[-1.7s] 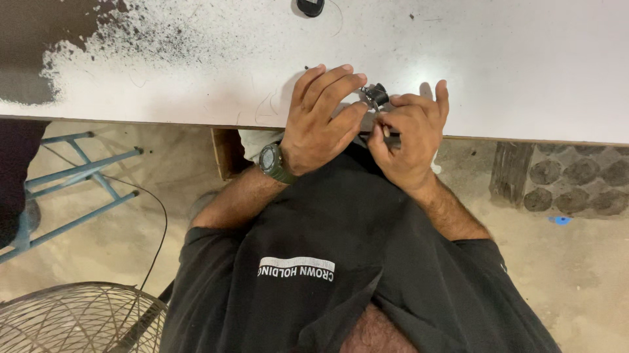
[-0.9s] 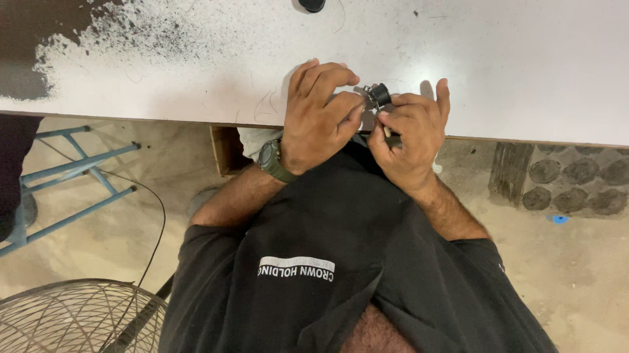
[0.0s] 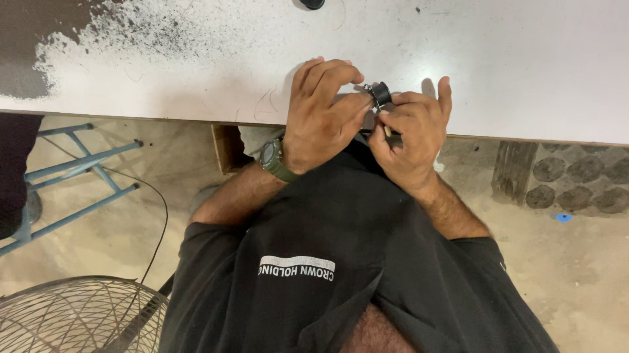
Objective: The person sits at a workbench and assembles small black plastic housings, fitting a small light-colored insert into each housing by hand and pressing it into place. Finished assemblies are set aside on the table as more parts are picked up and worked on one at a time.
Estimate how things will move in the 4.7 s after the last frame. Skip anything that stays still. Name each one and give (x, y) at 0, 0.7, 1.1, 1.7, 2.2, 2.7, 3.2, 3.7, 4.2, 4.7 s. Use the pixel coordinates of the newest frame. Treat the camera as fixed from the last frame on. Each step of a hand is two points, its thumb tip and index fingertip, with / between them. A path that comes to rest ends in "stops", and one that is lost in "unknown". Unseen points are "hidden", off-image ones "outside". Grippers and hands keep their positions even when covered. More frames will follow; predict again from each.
small blade knife with taped handle: (386, 127) (387, 131) (385, 126) (405, 77) (405, 82) (406, 84) (423, 90) (401, 130) (405, 118) (462, 70)
black housing with metal insert: (379, 94) (380, 91) (377, 91) (383, 89) (385, 90) (388, 97) (390, 93) (393, 91) (396, 85) outside
black housing with metal insert: (313, 2) (313, 2) (313, 2) (313, 2) (313, 2) (313, 2) (313, 2) (313, 2) (313, 2) outside
left hand: (363, 107)/(363, 99) (361, 107)/(363, 99) (353, 105)/(352, 95) (365, 98)/(370, 87) (358, 98)/(359, 93) (373, 95)/(373, 88) (366, 98)/(361, 95) (376, 103)/(367, 98) (378, 98)/(372, 92) outside
right hand: (380, 118)/(385, 119) (383, 120)/(385, 121) (381, 116)/(381, 116) (376, 107)/(393, 85) (385, 109)/(397, 96) (386, 111)/(396, 98) (403, 107)/(409, 97) (394, 118)/(401, 117) (399, 110)/(402, 106) (468, 59)/(492, 51)

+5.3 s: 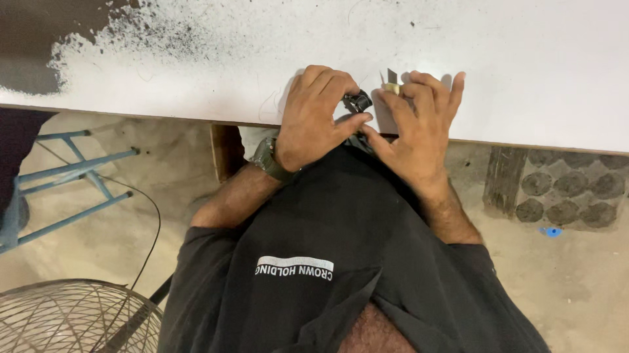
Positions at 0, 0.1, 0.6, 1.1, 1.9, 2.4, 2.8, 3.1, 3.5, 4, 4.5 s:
small blade knife with taped handle: (392, 87) (381, 91) (386, 96) (387, 94) (385, 97) (382, 98) (382, 98) (396, 103) (371, 134) stops
left hand: (366, 117)/(354, 91) (367, 117)/(353, 93) (352, 129)/(346, 122) (348, 128)/(350, 107) (329, 130)/(323, 121) (347, 119)/(348, 108) (345, 118)/(343, 111) (349, 113)/(343, 107) (349, 117)/(348, 110) (349, 119)/(349, 114) (354, 119)/(353, 116)
right hand: (365, 123)/(377, 96) (360, 122)/(371, 97) (364, 120)/(377, 101) (360, 116)/(380, 101) (358, 118)/(378, 104) (359, 119)/(375, 105) (358, 119)/(374, 105) (376, 120)/(379, 112) (367, 129)/(372, 125) stops

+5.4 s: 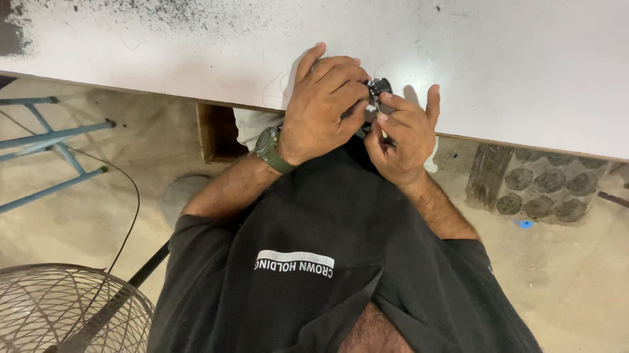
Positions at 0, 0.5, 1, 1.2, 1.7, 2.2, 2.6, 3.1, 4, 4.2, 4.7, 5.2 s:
small blade knife with taped handle: (385, 135) (386, 131) (407, 101) (412, 71) (411, 78) (415, 74) (415, 74) (413, 76) (416, 126) (415, 126) (478, 88) (464, 79)
black housing with metal insert: (380, 90) (385, 89) (380, 84) (375, 86) (378, 88) (378, 86) (381, 85) (382, 92) (414, 90) (414, 90) (455, 52) (515, 15)
left hand: (362, 102)/(363, 97) (364, 102)/(363, 96) (362, 99)/(363, 72) (360, 93)/(362, 62) (365, 103)/(366, 88) (362, 95)/(362, 95) (370, 89)/(375, 88) (382, 91)/(382, 83) (396, 103)/(391, 96) (395, 104)/(390, 98) (363, 49)/(354, 39) outside
right hand: (379, 119)/(383, 120) (382, 113)/(384, 116) (400, 108)/(398, 99) (380, 104)/(397, 80) (383, 102)/(401, 86) (390, 100)/(404, 84) (389, 98)/(406, 82) (389, 105)/(404, 86) (410, 114)/(418, 112) (410, 114)/(415, 113) (467, 81)/(485, 75) (453, 76)/(451, 66)

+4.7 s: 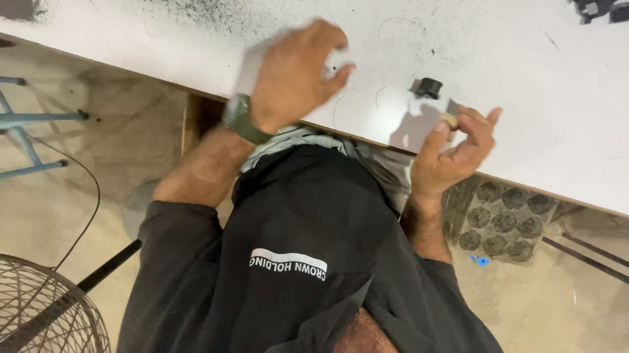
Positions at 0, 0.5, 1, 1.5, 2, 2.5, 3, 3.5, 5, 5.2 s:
small blade knife with taped handle: (449, 119) (437, 108) (387, 105) (378, 131) (368, 140) (364, 138) (364, 139) (363, 141) (380, 101) (380, 100)
black housing with metal insert: (429, 88) (487, 64) stops
black housing with metal insert: hidden outside (352, 116) (357, 114) (358, 115) (355, 117) (355, 115) (360, 116) (346, 111) (346, 110)
left hand: (345, 67)/(338, 56) (350, 14)/outside (354, 123)/(364, 113) (349, 119)/(352, 112) (348, 119)/(350, 115) (350, 119)/(352, 117) (346, 115)/(347, 110) (348, 113)/(348, 111) (339, 105)/(340, 103) (333, 105)/(336, 105)
right hand: (440, 111)/(457, 107) (428, 104)/(427, 94) (365, 126)/(379, 110) (369, 132)/(377, 131) (362, 131)/(370, 128) (358, 129)/(364, 127) (359, 129)/(364, 131) (360, 128)/(362, 128) (358, 117)/(372, 106) (358, 114)/(372, 106)

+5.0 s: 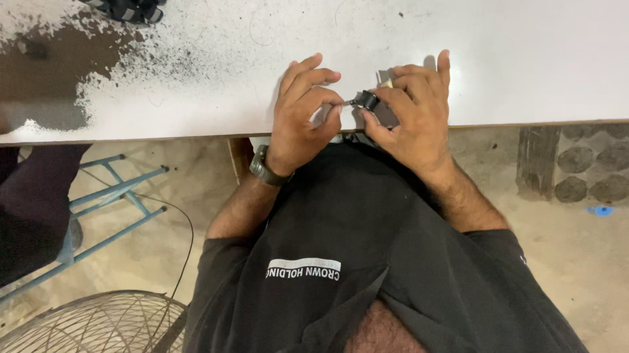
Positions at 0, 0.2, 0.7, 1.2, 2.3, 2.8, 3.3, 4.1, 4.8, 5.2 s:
small blade knife with taped handle: (386, 83) (386, 82) (387, 82) (380, 89) (386, 138) (440, 89) (445, 80) (453, 95) (421, 89) (409, 99)
black housing with metal insert: (367, 99) (367, 98) (365, 96) (360, 106) (389, 101) outside stops
black housing with metal insert: hidden hidden hidden hidden hidden hidden hidden (352, 72) (390, 117) (389, 113)
left hand: (338, 106)/(336, 105) (332, 109)/(332, 109) (343, 104)/(343, 100) (347, 109)/(345, 101) (357, 121)/(352, 115) (210, 75)/(204, 68) outside (357, 88)/(336, 31) (379, 130)/(386, 113) (377, 129)/(382, 121)
right hand: (366, 111)/(377, 94) (366, 108)/(377, 94) (362, 108)/(378, 93) (362, 119)/(372, 100) (376, 124)/(375, 122) (433, 70)/(452, 54) (435, 67)/(446, 50) (452, 99)/(460, 90) (405, 126)/(411, 101) (389, 128)/(400, 108)

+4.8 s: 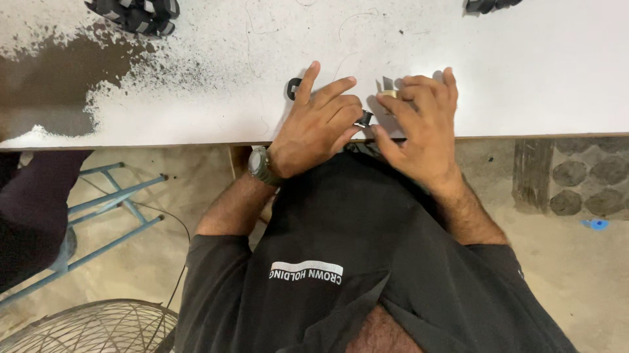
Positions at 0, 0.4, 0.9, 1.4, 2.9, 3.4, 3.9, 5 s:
small blade knife with taped handle: (389, 92) (379, 102) (370, 137) (373, 142) (368, 132) (382, 103) (378, 105) (379, 151)
left hand: (353, 131)/(358, 115) (350, 129)/(353, 121) (348, 127)/(345, 125) (348, 127)/(345, 129) (337, 122)/(336, 108) (343, 119)/(344, 117) (347, 124)/(347, 126) (352, 123)/(349, 127)
right hand: (376, 127)/(380, 103) (362, 130)/(371, 110) (366, 139)/(376, 135) (369, 136)/(371, 134) (374, 139)/(363, 138) (364, 128)/(372, 109) (362, 133)/(369, 113) (375, 140)/(377, 138)

